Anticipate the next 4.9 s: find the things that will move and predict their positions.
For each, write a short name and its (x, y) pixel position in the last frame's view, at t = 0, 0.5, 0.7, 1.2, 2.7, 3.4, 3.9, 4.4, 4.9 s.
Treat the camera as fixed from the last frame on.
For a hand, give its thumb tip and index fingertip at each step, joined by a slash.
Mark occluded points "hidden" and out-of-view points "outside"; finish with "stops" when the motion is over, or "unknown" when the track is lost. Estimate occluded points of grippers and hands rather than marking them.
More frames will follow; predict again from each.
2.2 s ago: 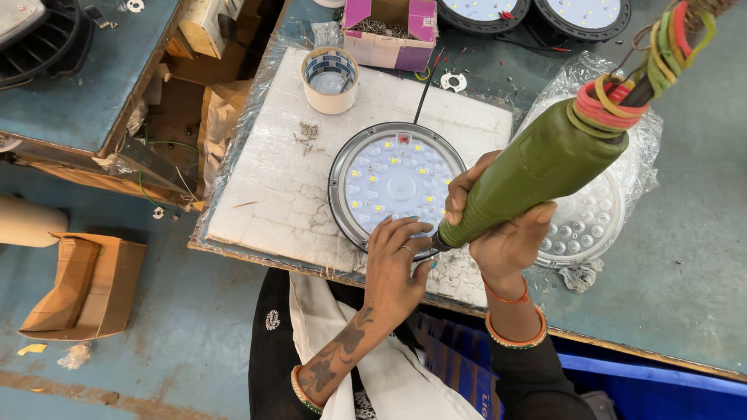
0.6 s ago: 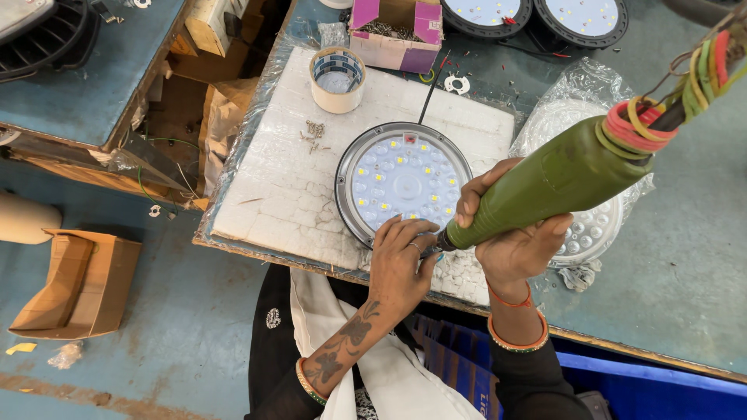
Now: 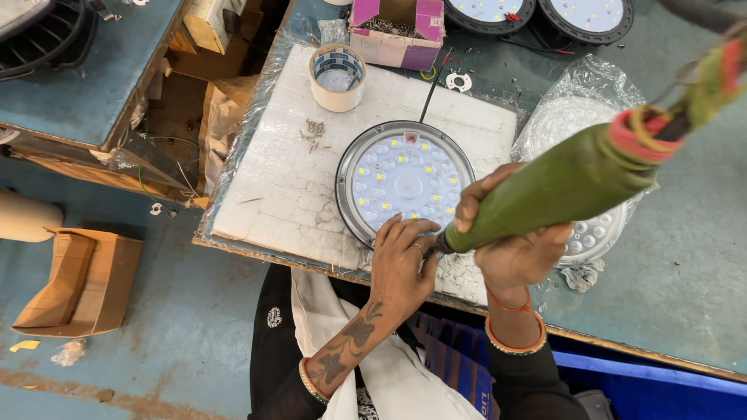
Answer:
green electric screwdriver: (558, 187) (565, 193) (570, 194) (570, 198) (571, 202) (595, 182) (567, 187) (552, 193) (550, 195)
left hand: (434, 254)/(435, 243) (436, 253)/(436, 247) (437, 253)/(436, 247) (435, 254)/(436, 248) (440, 255)/(437, 244) (316, 249)/(317, 235) (318, 308)/(333, 302) (234, 329)/(238, 330) (325, 275)/(327, 273)
right hand: (582, 223)/(494, 190) (587, 236)/(498, 196) (591, 241)/(506, 193) (589, 245)/(506, 198) (593, 238)/(511, 201) (626, 225)/(546, 186) (628, 223)/(541, 193) (624, 226)/(538, 201) (622, 228)/(538, 199)

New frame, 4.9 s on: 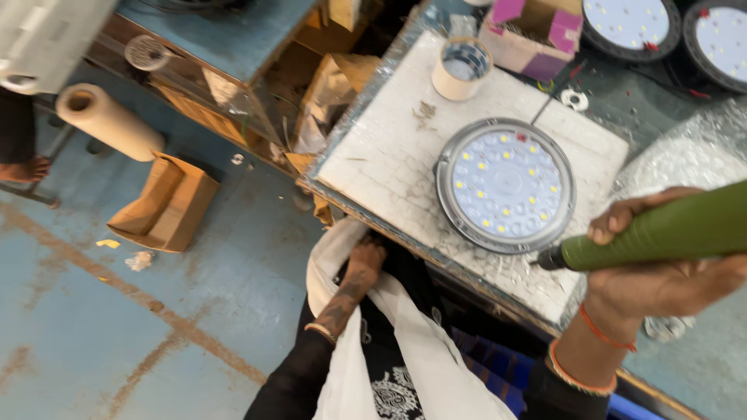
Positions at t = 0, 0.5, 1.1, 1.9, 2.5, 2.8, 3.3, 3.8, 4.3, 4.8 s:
green electric screwdriver: (665, 231) (645, 227) (712, 222) (728, 229) (719, 221) (721, 210) (707, 207) (693, 210) (679, 212) (684, 210)
left hand: (378, 257)/(380, 256) (370, 259)/(374, 250) (372, 274)/(381, 265) (489, 274)/(495, 265) (507, 269)/(508, 260) (516, 261)/(519, 251) (515, 265)/(521, 248) (511, 266)/(520, 248) (510, 258)/(520, 245) (508, 257)/(518, 243)
right hand: (746, 281)/(648, 233) (717, 262)/(630, 222) (729, 266)/(641, 212) (746, 276)/(631, 221) (737, 269)/(620, 217) (737, 256)/(635, 204) (720, 252)/(630, 198) (702, 251)/(622, 199) (692, 249)/(616, 203) (691, 251)/(610, 206)

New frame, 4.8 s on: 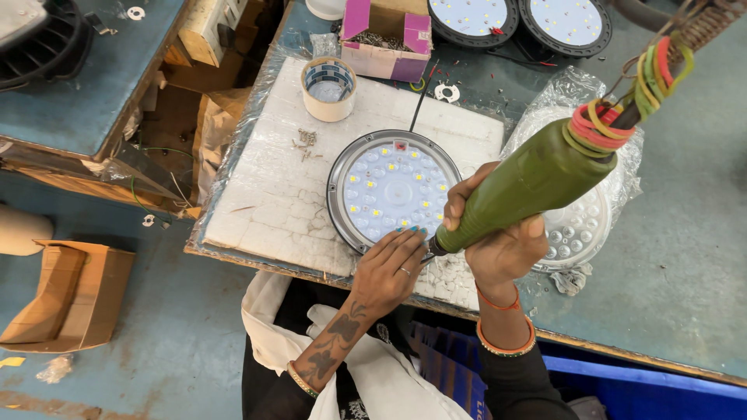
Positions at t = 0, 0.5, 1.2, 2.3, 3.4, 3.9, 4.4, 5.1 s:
green electric screwdriver: (531, 182) (531, 187) (530, 194) (584, 181) (564, 178) (515, 170) (507, 166) (520, 163)
left hand: (420, 257)/(423, 242) (420, 260)/(417, 224) (420, 258)/(415, 223) (437, 257)/(427, 221) (314, 184)/(318, 171) (385, 260)/(385, 233) (387, 257)/(386, 231) (394, 249)/(394, 240)
right hand: (542, 220)/(479, 191) (536, 221)/(475, 191) (540, 225)/(475, 197) (605, 212)/(529, 188) (596, 218)/(508, 186) (548, 206)/(451, 183) (538, 199)/(448, 176) (538, 202)/(463, 165)

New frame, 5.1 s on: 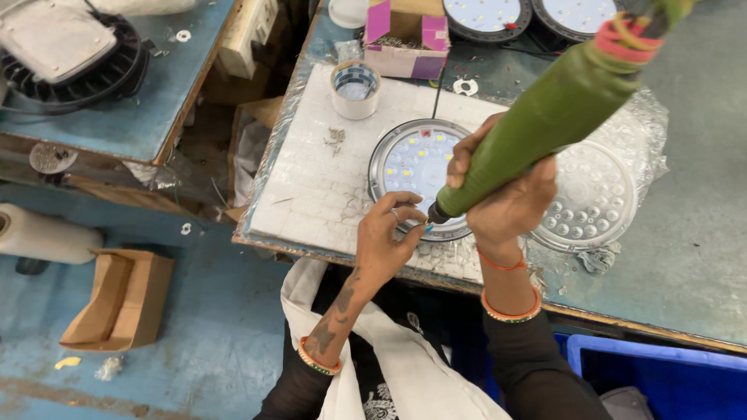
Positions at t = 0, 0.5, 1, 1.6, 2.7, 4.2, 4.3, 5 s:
green electric screwdriver: (539, 131) (519, 139) (513, 141) (506, 143) (496, 149) (493, 160) (490, 159) (500, 149)
left hand: (421, 229)/(421, 220) (418, 237)/(421, 224) (418, 246)/(418, 227) (416, 245)/(416, 227) (416, 240)/(412, 223) (424, 241)/(414, 228) (424, 242)/(413, 226) (414, 228)/(434, 187)
right hand: (558, 164)/(486, 139) (540, 172)/(475, 141) (535, 171)/(471, 140) (527, 172)/(466, 142) (512, 180)/(458, 147) (506, 191)/(454, 162) (507, 183)/(452, 159) (516, 175)/(457, 157)

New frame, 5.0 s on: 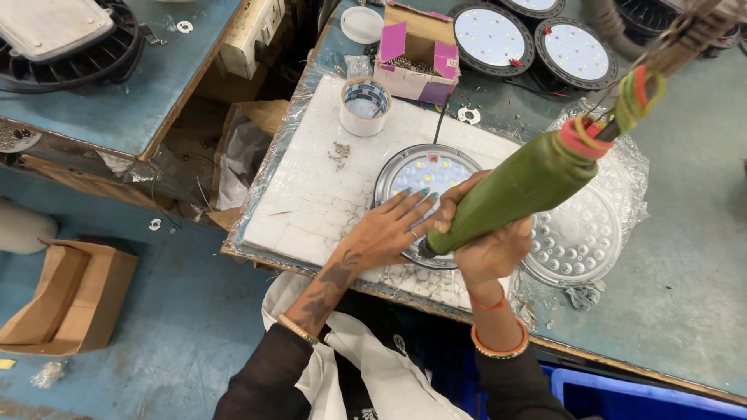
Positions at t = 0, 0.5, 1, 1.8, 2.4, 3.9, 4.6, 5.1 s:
green electric screwdriver: (516, 190) (536, 207) (535, 178) (549, 189) (550, 199) (544, 199) (540, 203) (537, 206)
left hand: (411, 252)/(436, 214) (433, 229)/(444, 206) (432, 237)/(445, 208) (430, 260)/(448, 210) (430, 259)/(448, 212) (436, 251)/(446, 210) stops
right hand: (533, 219)/(470, 192) (534, 216)/(487, 208) (563, 205)/(491, 183) (576, 224)/(500, 194) (566, 235)/(499, 202) (563, 232)/(492, 206) (551, 222)/(494, 202) (552, 225)/(493, 203)

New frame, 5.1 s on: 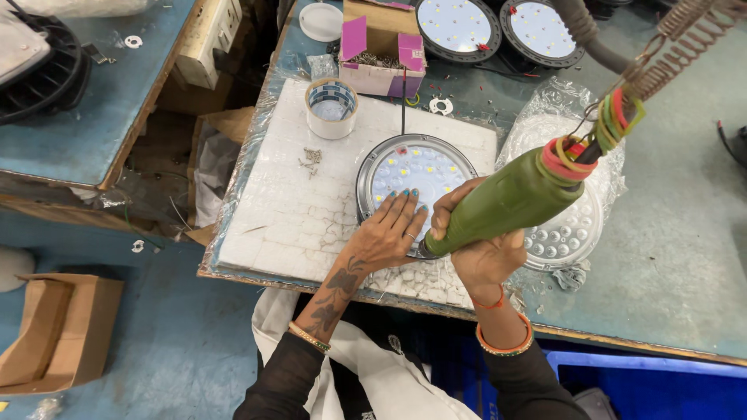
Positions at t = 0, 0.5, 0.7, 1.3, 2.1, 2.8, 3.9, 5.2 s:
green electric screwdriver: (508, 198) (520, 172) (581, 163) (594, 172) (574, 172) (526, 158) (486, 164) (476, 169)
left hand: (420, 253)/(421, 208) (416, 262)/(422, 209) (381, 201)/(372, 164) (386, 168)/(370, 141) (308, 175)/(306, 168) (390, 242)/(389, 225) (401, 252)/(395, 216) (395, 245)/(412, 202)
right hand: (523, 217)/(464, 199) (542, 183)/(483, 170) (608, 183)/(537, 169) (624, 192)/(550, 174) (602, 202)/(528, 185) (560, 182)/(483, 166) (511, 196)/(449, 163) (493, 200)/(437, 165)

